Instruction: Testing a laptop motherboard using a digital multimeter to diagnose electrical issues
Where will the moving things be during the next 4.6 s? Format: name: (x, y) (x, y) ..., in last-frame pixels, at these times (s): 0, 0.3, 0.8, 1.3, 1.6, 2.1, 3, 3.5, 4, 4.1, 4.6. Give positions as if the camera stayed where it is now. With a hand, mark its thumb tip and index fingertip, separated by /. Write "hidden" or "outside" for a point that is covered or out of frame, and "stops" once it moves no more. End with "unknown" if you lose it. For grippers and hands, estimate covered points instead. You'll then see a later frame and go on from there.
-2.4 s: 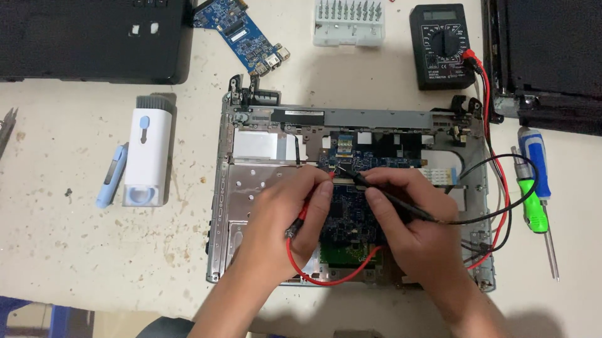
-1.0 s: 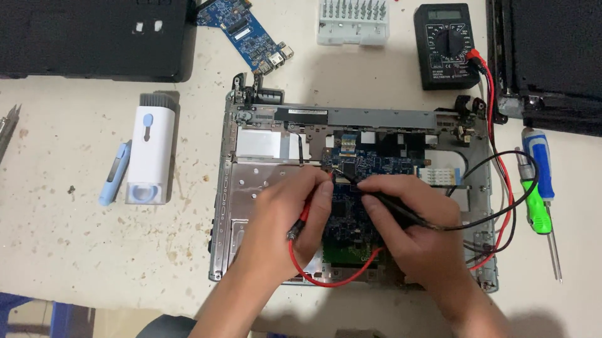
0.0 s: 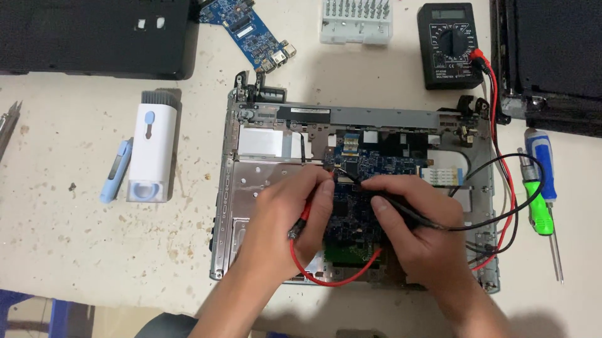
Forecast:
black multimeter probe: (387, 198) (386, 200) (382, 197) (381, 197) (384, 196) (384, 197) (383, 197) (385, 197) (397, 198) (401, 199) (388, 199)
right hand: (379, 201)/(366, 188) (384, 203)/(368, 185) (379, 201)/(371, 185) (378, 201)/(371, 184) (379, 201)/(371, 184) (378, 199)/(371, 183) (379, 200)/(369, 182) (377, 201)/(370, 184) (393, 199)/(376, 181) (397, 199)/(378, 180) (384, 203)/(379, 184)

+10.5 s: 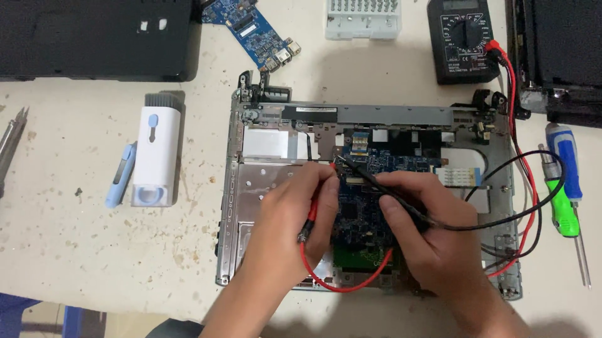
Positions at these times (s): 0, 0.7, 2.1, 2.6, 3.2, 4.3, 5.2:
red multimeter probe: (314, 206) (314, 206) (316, 203) (316, 206) (327, 211) (325, 216) (328, 218)
black multimeter probe: (388, 192) (386, 193) (390, 191) (402, 194) (404, 201) (408, 206) (412, 207)
left hand: (335, 183)/(334, 194) (334, 184)/(336, 192) (336, 182)/(338, 192) (336, 183)/(339, 192) (347, 188)/(351, 195) (345, 192)/(350, 201) (349, 193)/(347, 209)
right hand: (389, 200)/(382, 179) (388, 200)/(382, 179) (392, 198)/(383, 177) (398, 199)/(379, 176) (392, 198)/(388, 185) (396, 202)/(390, 191) (400, 200)/(393, 191)

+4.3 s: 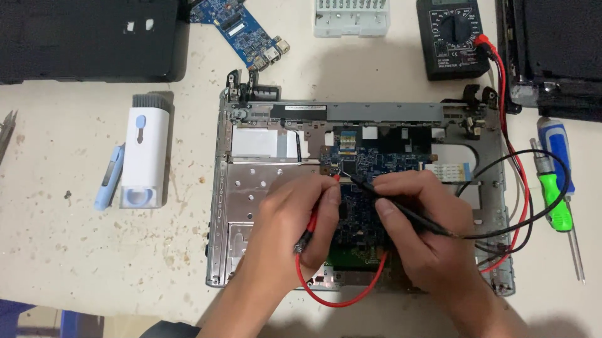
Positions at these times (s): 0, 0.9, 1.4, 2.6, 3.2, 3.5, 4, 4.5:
black multimeter probe: (398, 205) (402, 206) (402, 205) (407, 207) (408, 207) stops
right hand: (386, 201)/(380, 191) (390, 199)/(384, 190) (392, 199)/(385, 192) (394, 199)/(387, 196) (396, 199)/(389, 195) (396, 200)/(387, 197) (396, 200)/(390, 198) (400, 199)/(393, 197)

